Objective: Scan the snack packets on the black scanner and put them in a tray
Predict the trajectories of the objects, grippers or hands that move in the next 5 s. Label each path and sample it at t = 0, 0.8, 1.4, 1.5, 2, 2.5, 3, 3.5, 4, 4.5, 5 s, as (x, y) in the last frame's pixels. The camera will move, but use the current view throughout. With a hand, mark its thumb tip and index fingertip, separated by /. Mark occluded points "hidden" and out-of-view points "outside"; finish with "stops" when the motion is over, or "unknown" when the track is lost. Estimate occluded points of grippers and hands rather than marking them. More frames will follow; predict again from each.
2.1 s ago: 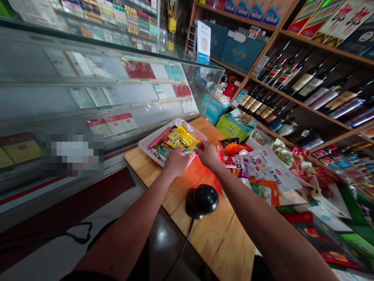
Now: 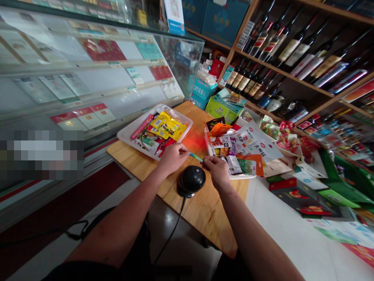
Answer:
small green snack packet: (196, 157) (196, 156) (215, 156) (217, 156) (225, 165) hidden hidden hidden hidden hidden hidden
large yellow snack pouch: (169, 126) (169, 126) (169, 126) (169, 126) (169, 126) (169, 126) (169, 126) (169, 126) (169, 124) (177, 131) (162, 175)
left hand: (189, 153)/(188, 154) (191, 153)/(190, 151) (210, 155)/(213, 153) (212, 156)/(216, 153) (216, 158)/(220, 156) (191, 141)/(191, 140) (170, 139)/(169, 136) (168, 140)/(167, 135) (166, 140)/(165, 135) (169, 144)/(161, 123) (160, 212)/(162, 191)
right hand: (204, 159)/(204, 160) (206, 159)/(205, 160) (226, 162)/(224, 161) (229, 163)/(226, 162) (233, 170)/(233, 167) (213, 154)/(211, 152) (182, 142)/(182, 135) (172, 141)/(177, 129) (175, 132)/(176, 132) (185, 123)/(184, 126) (208, 201)/(204, 195)

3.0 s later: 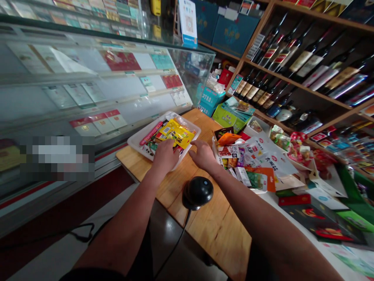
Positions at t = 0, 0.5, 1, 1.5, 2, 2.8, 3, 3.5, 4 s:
large yellow snack pouch: (178, 133) (178, 133) (177, 131) (186, 140) (171, 192) (199, 186) (207, 158) stops
left hand: (178, 148)/(178, 144) (177, 149)/(175, 144) (175, 148)/(174, 143) (179, 154)/(173, 133) (170, 234)/(171, 208) (193, 212)/(190, 204) (203, 175)/(199, 171) (202, 157)/(199, 157) (199, 159)/(197, 159)
right hand: (191, 151)/(191, 144) (180, 149)/(185, 138) (183, 140)/(185, 140) (196, 135)/(195, 138) (221, 225)/(215, 216) (227, 225)/(224, 223) (227, 182)/(227, 188) (220, 169)/(219, 174) (217, 172)/(214, 175)

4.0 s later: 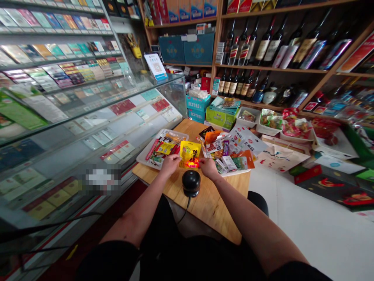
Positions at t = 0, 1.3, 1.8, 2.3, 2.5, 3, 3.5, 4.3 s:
large yellow snack pouch: (190, 154) (209, 142) (208, 139) stops
small yellow snack packet: (166, 148) (166, 148) (166, 148) (166, 148) (166, 148) (165, 144) (174, 153) (180, 158)
right hand: (199, 164)/(198, 166) (212, 150)/(212, 152) (208, 150)/(210, 152) (208, 154)/(208, 154) (209, 155)/(210, 156) (207, 160)/(207, 159) (193, 159)/(193, 155) (190, 167)/(194, 159)

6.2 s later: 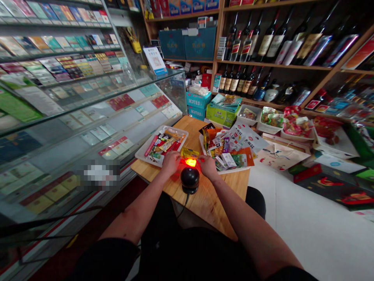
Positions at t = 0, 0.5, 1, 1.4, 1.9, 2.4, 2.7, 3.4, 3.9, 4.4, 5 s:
small yellow snack packet: (190, 157) (196, 151) (215, 151) (217, 154) (215, 155) (214, 158) (218, 158) stops
green and white snack packet: (164, 145) (164, 145) (164, 145) (164, 145) (164, 145) (164, 145) (162, 145) (160, 145) (177, 149) (186, 152) (192, 150)
left hand: (181, 157)/(183, 158) (187, 152)/(189, 152) (210, 156)/(211, 148) (211, 159)/(212, 151) (209, 159)/(209, 151) (184, 156)/(184, 154) (161, 155)/(165, 153) (158, 144)/(159, 144) (169, 145)/(166, 146) (177, 152)/(175, 152) (184, 155)/(182, 160)
right hand: (198, 160)/(196, 162) (202, 155)/(201, 158) (221, 158)/(219, 160) (221, 162)/(219, 165) (220, 161)/(219, 159) (216, 165)/(216, 165) (217, 166)/(218, 164) (216, 162)/(216, 159) (197, 160)/(196, 158) (195, 160)/(193, 164) (196, 157)/(197, 162)

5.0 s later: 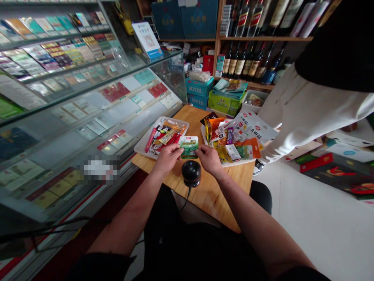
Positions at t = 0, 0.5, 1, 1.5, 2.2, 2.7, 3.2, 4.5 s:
green and white snack packet: (189, 147) (191, 147) (192, 149) (197, 146) (224, 148) (218, 152) hidden hidden
long white snack packet: (155, 152) (155, 152) (155, 152) (155, 152) (155, 152) hidden hidden (171, 150)
left hand: (184, 149)/(182, 154) (185, 146)/(184, 151) (185, 149)/(186, 153) (189, 146)/(189, 147) (214, 147)/(217, 144) (177, 149)/(179, 149) unknown
right hand: (197, 150)/(198, 156) (199, 151)/(196, 154) (199, 154)/(195, 155) (203, 151)/(202, 153) (225, 153)/(226, 148) (218, 153)/(218, 149) (207, 156)/(206, 155) (197, 158)/(197, 154)

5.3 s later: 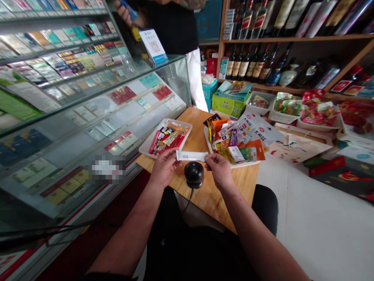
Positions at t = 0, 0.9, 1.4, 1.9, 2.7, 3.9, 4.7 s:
long white snack packet: (192, 156) (202, 155) (203, 156) (205, 153) (240, 144) (234, 151) (234, 151)
long red snack packet: (175, 142) (175, 142) (175, 142) (175, 142) (175, 142) (176, 142) (174, 155)
left hand: (178, 155)/(178, 149) (192, 153)/(191, 151) (193, 154)/(193, 153) (195, 148)/(195, 148) (216, 146)/(217, 145) (175, 149)/(171, 149) (157, 165)/(158, 159)
right hand: (205, 157)/(206, 159) (214, 156)/(214, 157) (216, 157)/(214, 157) (216, 159)/(215, 161) (243, 157)/(244, 155) (228, 169)/(227, 168) (209, 158)/(210, 153)

